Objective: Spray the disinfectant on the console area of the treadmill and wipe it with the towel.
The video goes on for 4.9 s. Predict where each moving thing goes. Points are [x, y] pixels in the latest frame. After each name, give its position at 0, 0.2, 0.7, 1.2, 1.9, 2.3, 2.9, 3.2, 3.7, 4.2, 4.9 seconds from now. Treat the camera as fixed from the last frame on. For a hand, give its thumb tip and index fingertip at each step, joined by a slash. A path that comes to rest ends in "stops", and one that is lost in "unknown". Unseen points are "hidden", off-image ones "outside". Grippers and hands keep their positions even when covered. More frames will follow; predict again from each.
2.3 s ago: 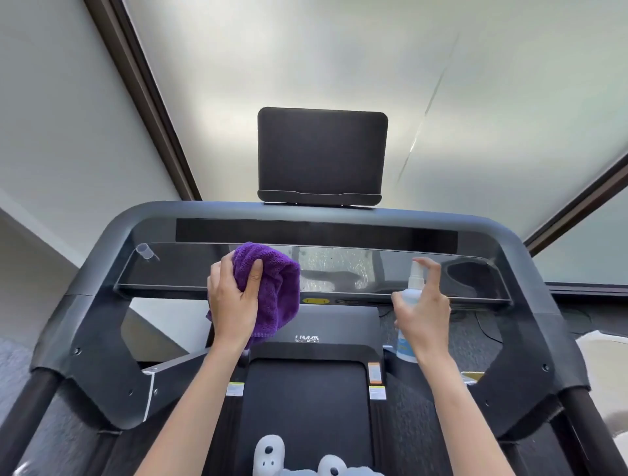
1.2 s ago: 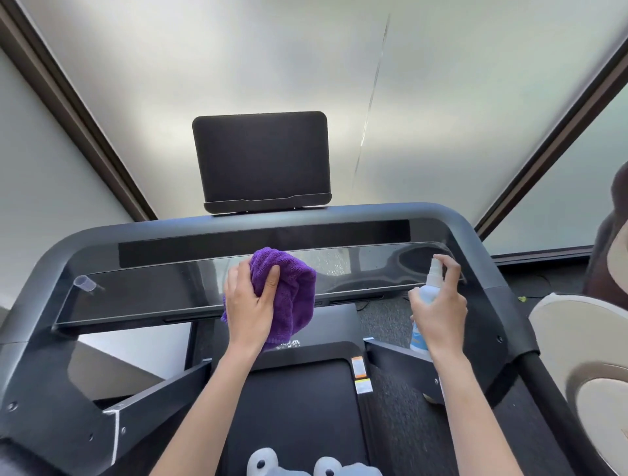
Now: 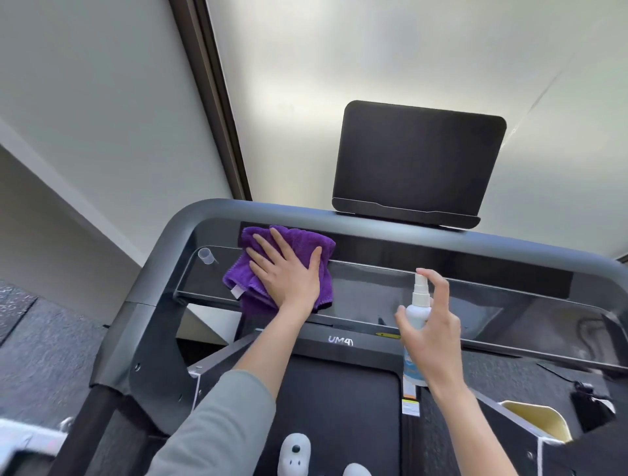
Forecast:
purple towel: [282, 270] [312, 277] [282, 271] [287, 271] [300, 269] [334, 281] [360, 283] [394, 295] [386, 285] [410, 288] [455, 295]
white and blue spray bottle: [418, 327] [410, 321] [404, 313] [426, 311] [436, 304] [456, 306] [497, 312] [515, 322] [557, 332] [570, 326] [608, 347]
left hand: [317, 247]/[268, 231] [350, 266]/[305, 239] [319, 260]/[274, 232] [321, 255]/[280, 230] [334, 251]/[287, 228] [364, 261]/[315, 239] [387, 267]/[343, 242] [434, 279]/[382, 255] [417, 262]/[368, 245] [441, 269]/[386, 249] [494, 282]/[440, 253]
right hand: [402, 309]/[414, 274] [393, 304]/[405, 267] [389, 292]/[405, 257] [405, 291]/[426, 256] [413, 283]/[432, 249] [435, 287]/[454, 251] [474, 293]/[495, 259] [491, 302]/[517, 269] [535, 312]/[565, 277] [549, 305]/[580, 270] [588, 326]/[624, 295]

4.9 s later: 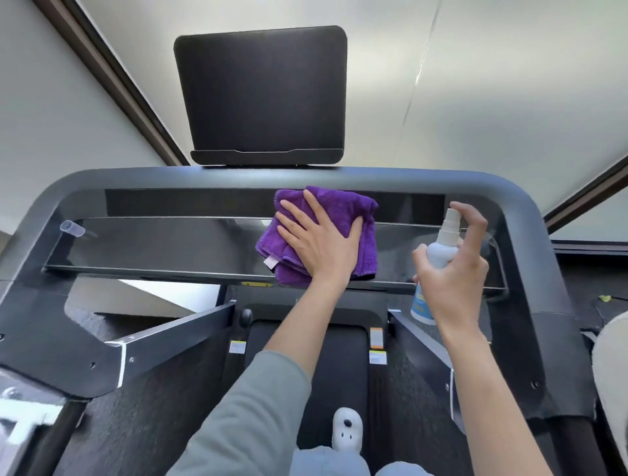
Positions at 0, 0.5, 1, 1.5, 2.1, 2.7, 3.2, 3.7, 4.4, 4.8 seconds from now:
purple towel: [320, 236] [364, 247] [404, 226] [406, 224] [429, 237] [429, 247] [427, 249] [438, 253] [422, 244] [433, 233]
white and blue spray bottle: [438, 266] [503, 301] [519, 299] [535, 327] [519, 303] [549, 318] [541, 305] [574, 322] [551, 308] [509, 297]
left hand: [359, 216]/[302, 194] [398, 254]/[390, 208] [421, 250]/[450, 220] [446, 245]/[456, 220] [455, 263]/[476, 235] [450, 275]/[478, 263] [455, 279]/[475, 267] [466, 282]/[494, 271] [453, 268]/[463, 246] [472, 258]/[478, 224]
right hand: [424, 246]/[448, 207] [488, 278]/[526, 245] [504, 273]/[552, 240] [520, 299]/[572, 271] [508, 278]/[557, 247] [536, 288]/[593, 261] [528, 279]/[582, 248] [563, 292]/[623, 265] [541, 280]/[591, 249] [497, 272]/[542, 239]

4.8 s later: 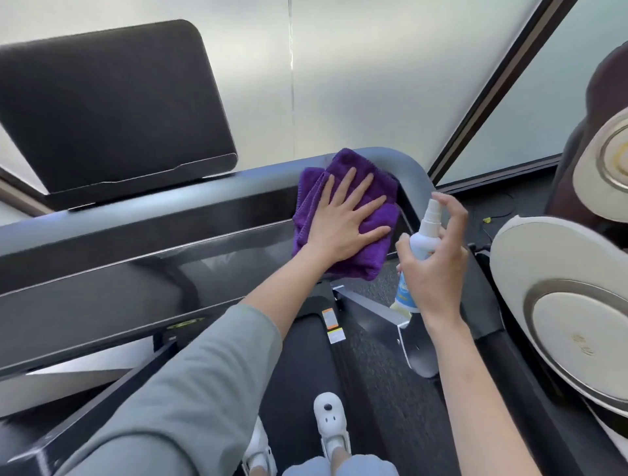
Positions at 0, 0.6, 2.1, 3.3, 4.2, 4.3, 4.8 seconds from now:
purple towel: [346, 214] [304, 220] [17, 298] outside [30, 296] [4, 303] [18, 305]
white and blue spray bottle: [421, 256] [393, 261] [202, 282] [180, 282] [165, 295] [162, 294] [172, 291]
left hand: [384, 228]/[381, 195] [354, 221]/[329, 185] [63, 284]/[35, 248] [29, 323]/[20, 276] [43, 264]/[7, 262] [10, 271]/outside [29, 273]/outside
right hand: [407, 237]/[432, 199] [375, 241]/[398, 203] [184, 263]/[178, 217] [163, 265]/[152, 218] [152, 277]/[135, 230] [148, 277]/[129, 231] [158, 275]/[139, 230]

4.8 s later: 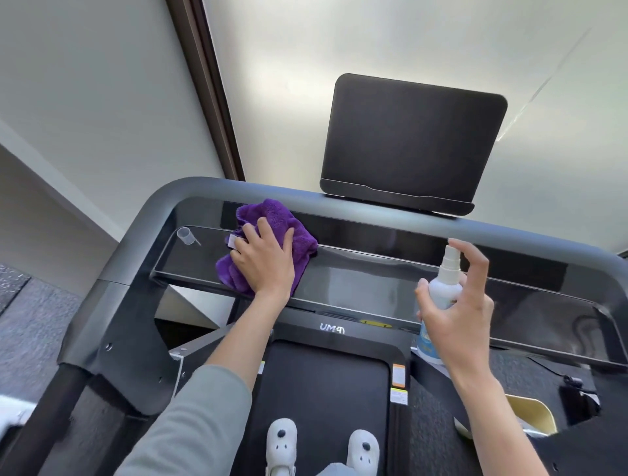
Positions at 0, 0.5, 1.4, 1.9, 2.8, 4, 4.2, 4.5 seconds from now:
purple towel: [268, 247] [360, 257] [541, 286] [569, 298] [520, 307] [250, 248] [246, 244] [260, 250]
white and blue spray bottle: [441, 301] [510, 315] outside outside outside [425, 311] [427, 324] [422, 337]
left hand: [289, 229]/[259, 227] [382, 241]/[344, 235] [577, 283]/[539, 259] [612, 309]/[587, 283] [556, 331]/[540, 303] [273, 248]/[266, 229] [267, 247]/[261, 226] [288, 250]/[278, 229]
right hand: [421, 282]/[448, 245] [486, 294]/[518, 258] outside outside outside [409, 287]/[439, 252] [410, 297]/[444, 265] [408, 307]/[443, 274]

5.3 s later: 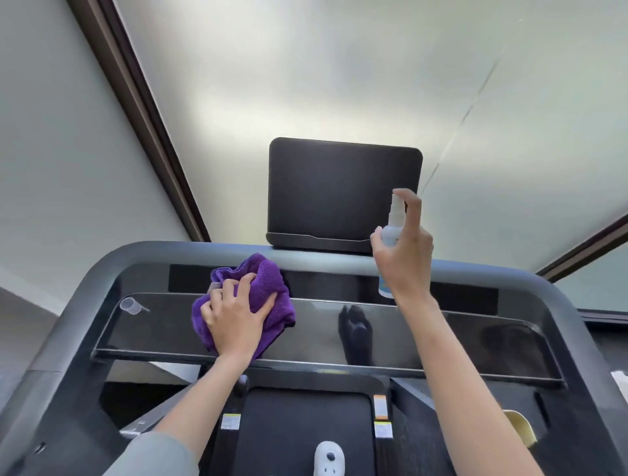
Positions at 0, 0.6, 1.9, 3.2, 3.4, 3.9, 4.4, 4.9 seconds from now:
purple towel: [245, 304] [249, 307] [293, 171] [318, 160] [325, 169] [352, 162] [376, 201] [386, 231]
white and blue spray bottle: [392, 245] [389, 254] [408, 264] [427, 265] [432, 270] [453, 281] [474, 292] [483, 298]
left hand: [274, 293]/[251, 282] [278, 296]/[256, 283] [315, 175]/[293, 156] [338, 162]/[318, 147] [347, 173]/[329, 160] [374, 163]/[354, 147] [395, 199]/[375, 189] [407, 240]/[394, 226]
right hand: [382, 230]/[397, 195] [382, 238]/[399, 204] [395, 246]/[419, 213] [411, 246]/[439, 215] [417, 253]/[445, 221] [437, 263]/[468, 232] [455, 272]/[489, 242] [464, 278]/[499, 250]

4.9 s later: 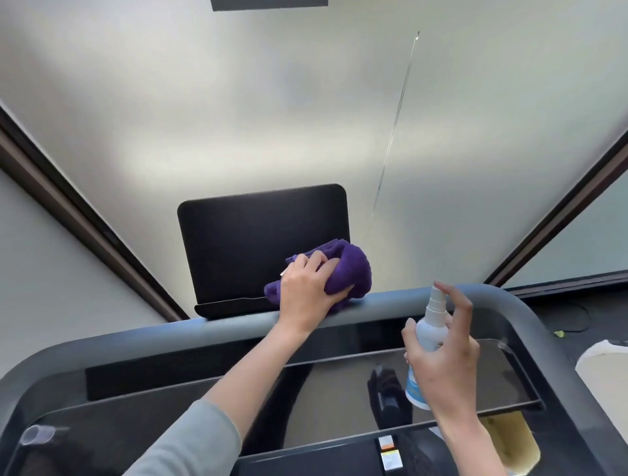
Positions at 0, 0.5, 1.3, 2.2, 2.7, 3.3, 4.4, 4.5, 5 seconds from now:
purple towel: [324, 277] [333, 267] [275, 292] [236, 280] [278, 269] [250, 240] [206, 310] [217, 315] [180, 358]
white and blue spray bottle: [429, 344] [447, 349] [427, 352] [366, 332] [380, 329] [361, 330] [342, 366] [345, 371] [330, 372]
left hand: [348, 282]/[332, 269] [353, 275]/[344, 258] [285, 293]/[270, 273] [244, 277]/[222, 263] [285, 288]/[284, 254] [260, 246]/[261, 212] [229, 304]/[205, 287] [241, 304]/[215, 289] [208, 357]/[187, 333]
right hand: [408, 322]/[433, 288] [425, 325]/[452, 291] [408, 327]/[434, 292] [350, 309]/[368, 273] [363, 306]/[382, 270] [347, 308]/[362, 272] [325, 340]/[339, 303] [328, 345]/[343, 308] [313, 347]/[324, 309]

